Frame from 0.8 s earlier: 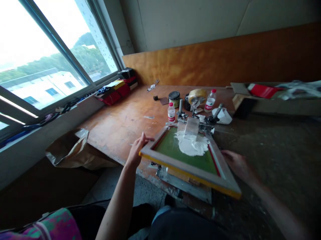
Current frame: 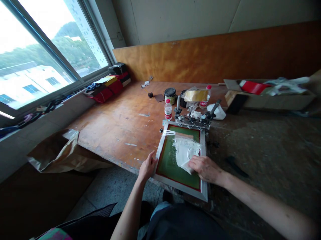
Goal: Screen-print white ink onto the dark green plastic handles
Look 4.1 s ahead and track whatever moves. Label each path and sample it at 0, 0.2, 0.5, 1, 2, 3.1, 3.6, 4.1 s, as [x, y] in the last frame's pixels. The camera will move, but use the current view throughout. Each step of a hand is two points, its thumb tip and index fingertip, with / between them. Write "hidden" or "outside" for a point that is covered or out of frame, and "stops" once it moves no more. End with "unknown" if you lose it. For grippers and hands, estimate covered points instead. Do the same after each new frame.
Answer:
aluminium printing screen with green mesh: [182, 159] [181, 158] [181, 160] [199, 118] [204, 115] [188, 146] [182, 160] [182, 159]
small wooden squeegee: [190, 166] [186, 157] [187, 141] hidden hidden [192, 123] [186, 141] [192, 155]
dark green plastic handle: [188, 158] [188, 158] [188, 158] [188, 158] [136, 149] [139, 125] [149, 156] [148, 156]
left hand: [156, 159]/[155, 152] [156, 159]/[154, 152] [156, 156]/[153, 149] [147, 110]/[158, 113] [144, 148]/[142, 154] [148, 128]/[152, 131] [155, 157]/[155, 157] [155, 157]/[156, 157]
right hand: [193, 164]/[190, 168] [192, 160]/[187, 162] [186, 147]/[181, 139] [202, 147]/[205, 150] [235, 168]/[238, 170] unknown

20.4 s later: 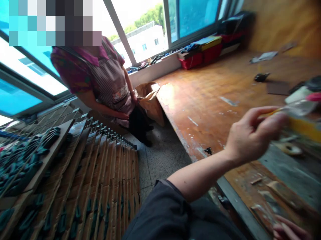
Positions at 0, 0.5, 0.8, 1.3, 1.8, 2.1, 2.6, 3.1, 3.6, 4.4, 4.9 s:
aluminium printing screen with green mesh: [303, 121] outside [293, 196] [291, 194] [291, 190] [291, 189] [289, 189] [288, 187] [288, 189] [292, 187] [288, 186]
left hand: [280, 115]/[285, 109] [227, 138]/[231, 140] [218, 145]/[220, 147] [217, 146]/[219, 148] [215, 146]/[222, 148] [216, 145]/[223, 148] [213, 143]/[217, 146] [212, 142]/[216, 146] [213, 144]/[216, 146] [216, 144]/[221, 147] [216, 143]/[218, 146]

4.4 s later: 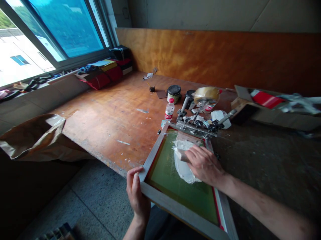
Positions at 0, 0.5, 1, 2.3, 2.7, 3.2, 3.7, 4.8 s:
small wooden squeegee: [184, 155] [204, 176] [200, 154] [201, 152] [189, 155] [177, 145] [185, 145] [196, 150]
right hand: [191, 157]/[188, 159] [210, 175]/[205, 173] [200, 156]/[201, 156] [201, 151]/[201, 150] [196, 152]/[191, 151] [182, 143]/[179, 143] [188, 143]/[186, 144] [195, 150]/[198, 148]

